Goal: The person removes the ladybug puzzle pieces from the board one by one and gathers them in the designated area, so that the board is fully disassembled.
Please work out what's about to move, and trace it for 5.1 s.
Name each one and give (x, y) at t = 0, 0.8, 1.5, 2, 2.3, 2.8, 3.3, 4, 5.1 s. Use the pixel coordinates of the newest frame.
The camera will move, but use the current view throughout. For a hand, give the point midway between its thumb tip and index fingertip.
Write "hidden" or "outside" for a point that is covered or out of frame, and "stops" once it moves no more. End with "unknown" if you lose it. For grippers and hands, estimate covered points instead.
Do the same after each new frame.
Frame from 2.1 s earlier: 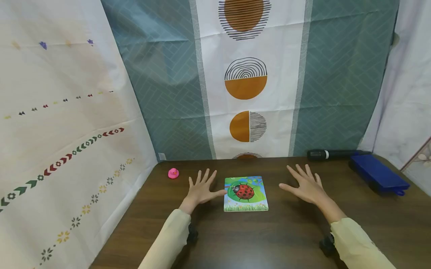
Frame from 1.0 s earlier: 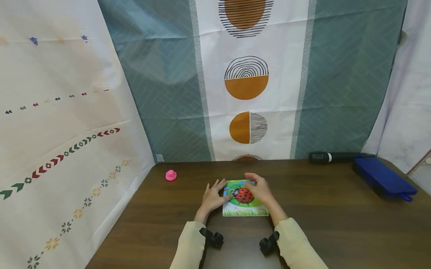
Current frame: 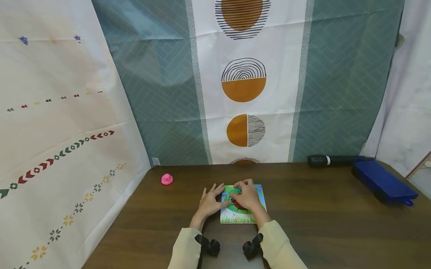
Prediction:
green corner puzzle piece with antennae: (230, 191) (232, 192) (231, 192) (231, 192) (232, 191) (233, 188) (242, 183) (275, 184) (279, 187)
right hand: (230, 191) (232, 192) (232, 192) (232, 190) (232, 189) (234, 184) (245, 179) (278, 180) (283, 183)

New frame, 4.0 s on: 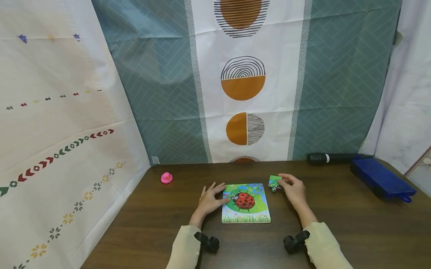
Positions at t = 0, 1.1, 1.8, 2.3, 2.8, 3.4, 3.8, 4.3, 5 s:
right hand: (277, 178) (282, 182) (257, 180) (235, 189) (233, 193) (233, 193) (233, 193) (233, 192) (238, 187)

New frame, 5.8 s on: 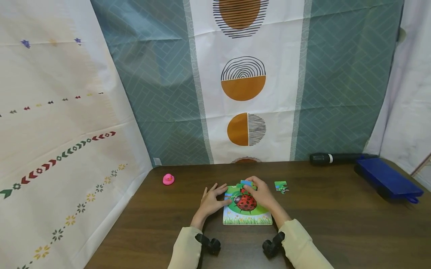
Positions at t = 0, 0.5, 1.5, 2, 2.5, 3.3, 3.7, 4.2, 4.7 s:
blue and green edge puzzle piece with red tips: (246, 185) (256, 177) (298, 179) (296, 183) stops
right hand: (242, 185) (255, 175) (298, 176) (296, 181) (296, 185) (296, 184) (296, 183) (271, 180) (251, 194)

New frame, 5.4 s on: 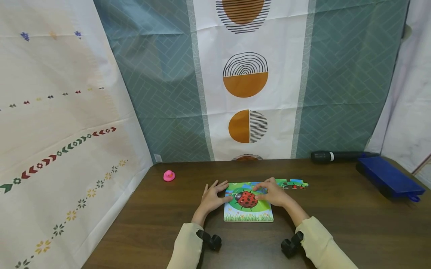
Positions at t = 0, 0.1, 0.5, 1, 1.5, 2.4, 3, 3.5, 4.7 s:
blue and light green corner puzzle piece: (259, 191) (259, 190) (259, 190) (259, 190) (259, 189) (259, 185) (293, 173) (314, 177) (314, 186)
right hand: (252, 196) (252, 196) (252, 196) (252, 196) (252, 195) (259, 183) (293, 169) (315, 174) (315, 182)

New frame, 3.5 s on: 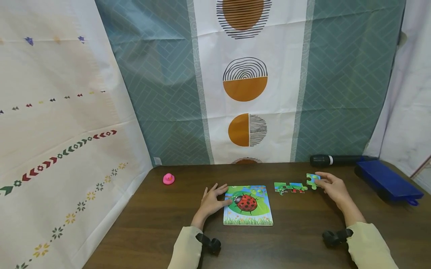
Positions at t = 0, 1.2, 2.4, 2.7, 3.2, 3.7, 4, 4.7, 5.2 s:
blue and light green corner puzzle piece: (313, 180) (313, 189) stops
right hand: (314, 177) (315, 185) (280, 181) (251, 188) (237, 198) (235, 202) stops

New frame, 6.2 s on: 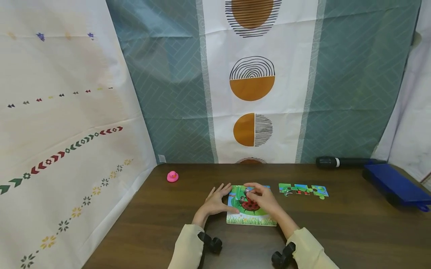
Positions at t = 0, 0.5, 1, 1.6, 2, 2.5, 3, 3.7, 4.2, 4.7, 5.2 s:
green puzzle piece with ladybug face: (242, 194) (263, 187) (286, 193) (287, 197) stops
right hand: (244, 189) (265, 184) (288, 191) (289, 196) (290, 198) (291, 200) (292, 202) (293, 201) (281, 195) (248, 199) (249, 203)

